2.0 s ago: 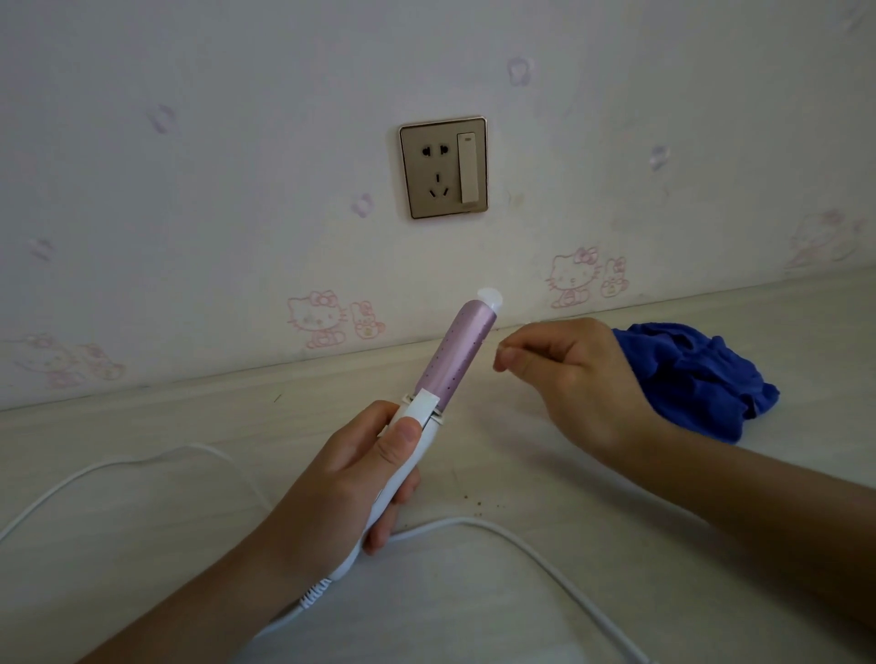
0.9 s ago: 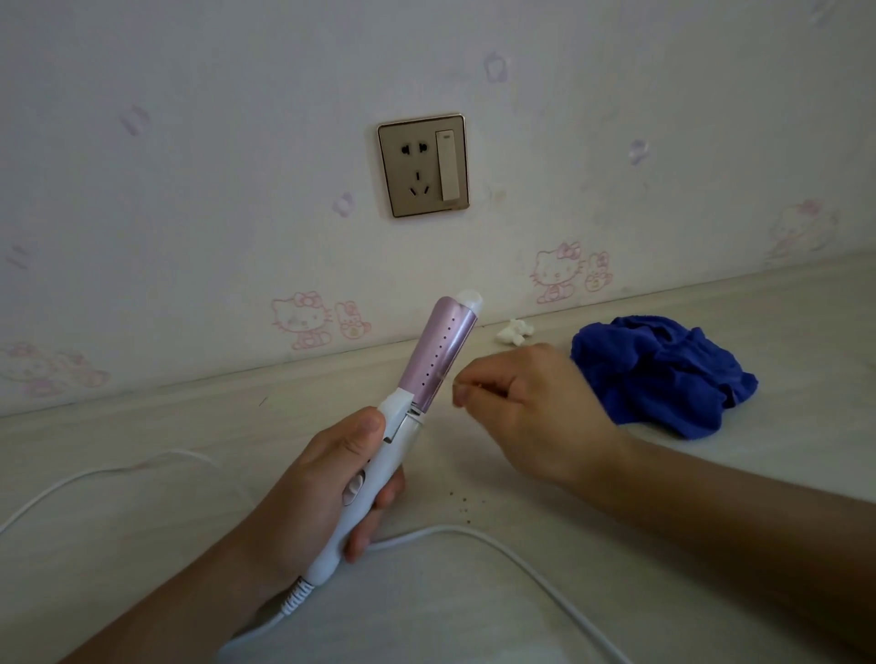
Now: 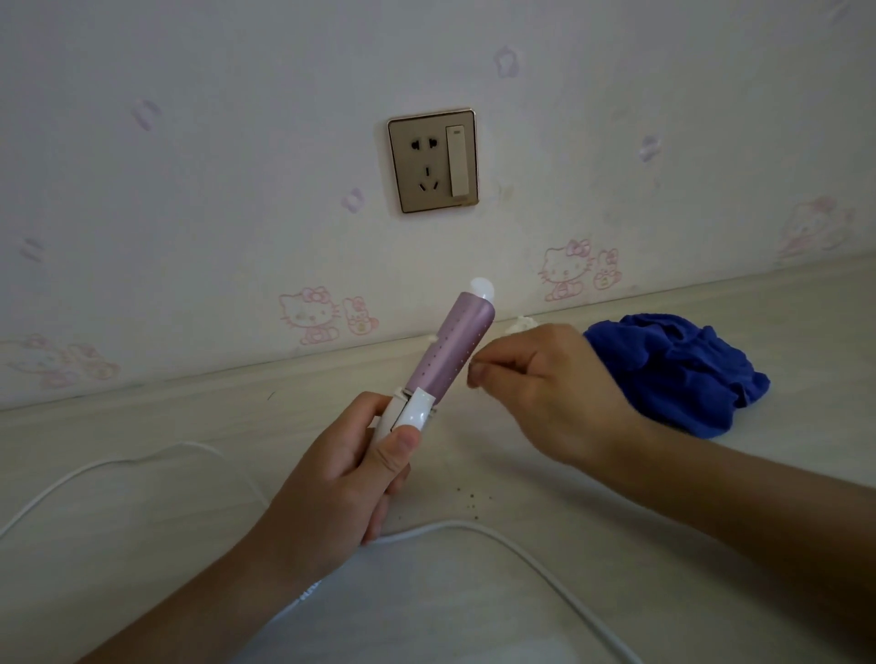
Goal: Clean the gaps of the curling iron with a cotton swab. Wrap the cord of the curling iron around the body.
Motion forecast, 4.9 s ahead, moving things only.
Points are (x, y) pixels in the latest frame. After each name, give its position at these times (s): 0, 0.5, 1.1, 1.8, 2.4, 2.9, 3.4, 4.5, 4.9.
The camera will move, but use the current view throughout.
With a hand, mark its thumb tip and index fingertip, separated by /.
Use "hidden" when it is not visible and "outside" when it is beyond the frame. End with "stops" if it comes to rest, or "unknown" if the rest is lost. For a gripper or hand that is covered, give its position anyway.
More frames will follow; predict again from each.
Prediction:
pink and white curling iron with cord: (407, 411) (405, 410) (409, 418) (403, 418) (370, 422) (429, 307) (329, 353) (343, 354) (381, 437)
white cotton swab: hidden hidden (470, 359) (467, 361) (469, 423) (462, 461) stops
left hand: (412, 423)/(418, 429) (413, 421)/(419, 426) (396, 415)/(426, 436) (385, 408)/(417, 442) (389, 447)/(390, 424) (422, 357)/(424, 256) (305, 386)/(331, 363) (277, 443)/(325, 368) (348, 485)/(380, 424)
right hand: (481, 364)/(486, 389) (484, 360)/(486, 385) (482, 353)/(468, 367) (484, 363)/(479, 377) (490, 431)/(471, 406) (268, 568)/(223, 506) (406, 442)/(441, 466) (481, 406)/(484, 442) (429, 418)/(449, 420)

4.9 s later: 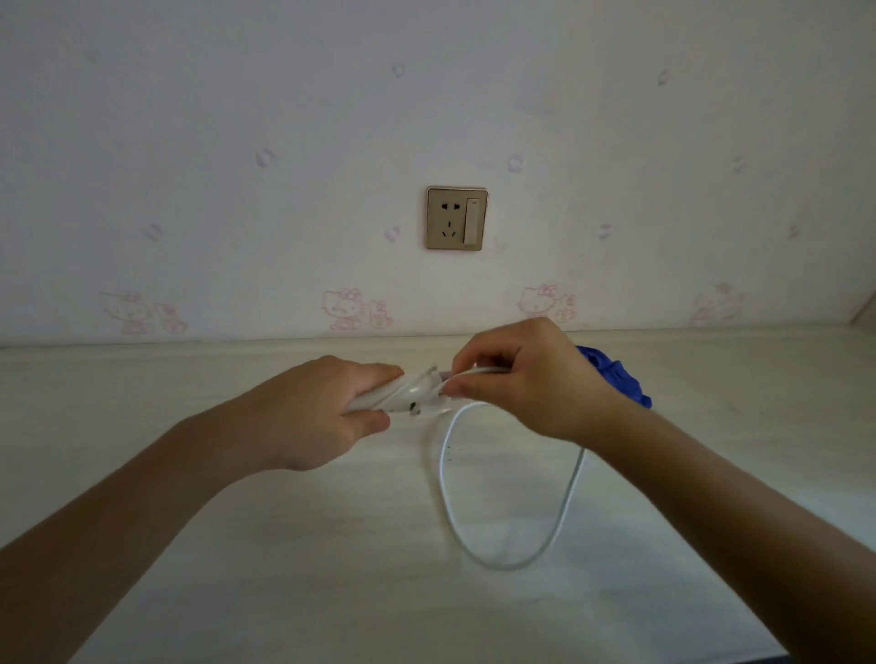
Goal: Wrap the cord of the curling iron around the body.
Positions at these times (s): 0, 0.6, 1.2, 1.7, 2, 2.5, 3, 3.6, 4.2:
pink and white curling iron with cord: (415, 393) (404, 376) (394, 441) (404, 390) (400, 458) (397, 443) (400, 420) (420, 442) (489, 425)
left hand: (392, 416)/(410, 388) (367, 408)/(401, 364) (351, 453)/(367, 464) (370, 412)/(388, 420) (361, 464)/(359, 484) (363, 459)/(367, 472) (366, 437)/(383, 442) (381, 463)/(396, 460) (481, 466)/(496, 477)
right hand: (445, 385)/(454, 387) (480, 380)/(485, 401) (468, 401)/(478, 399) (436, 453)/(464, 468) (470, 377)/(475, 390) (465, 406)/(477, 412) (463, 433)/(491, 447) (478, 453)/(493, 459) (488, 415)/(492, 376)

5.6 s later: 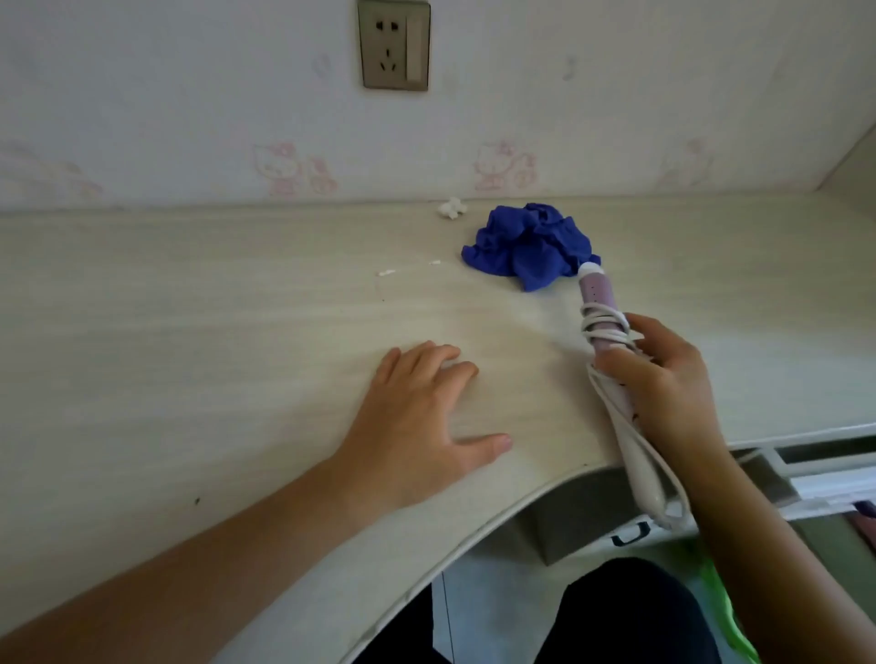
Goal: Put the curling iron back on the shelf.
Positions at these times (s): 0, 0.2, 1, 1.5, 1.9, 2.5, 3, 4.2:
pink and white curling iron with cord: (619, 379) (635, 376) outside hidden hidden hidden hidden hidden
left hand: (509, 437)/(475, 371) (532, 436)/(499, 369) outside/(781, 509) unknown
right hand: (602, 355)/(598, 315) (615, 358)/(609, 317) outside unknown

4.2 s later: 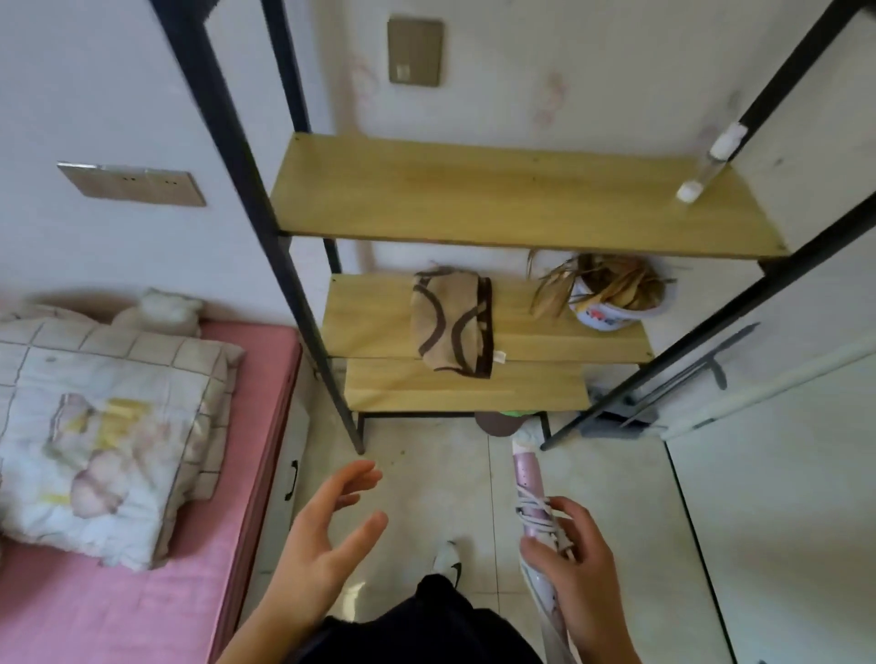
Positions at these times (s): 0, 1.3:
pink and white curling iron with cord: (541, 548) (513, 182)
left hand: (385, 508)/(376, 462) (434, 217)/(421, 198)
right hand: (522, 543)/(537, 498) (501, 184)/(491, 167)

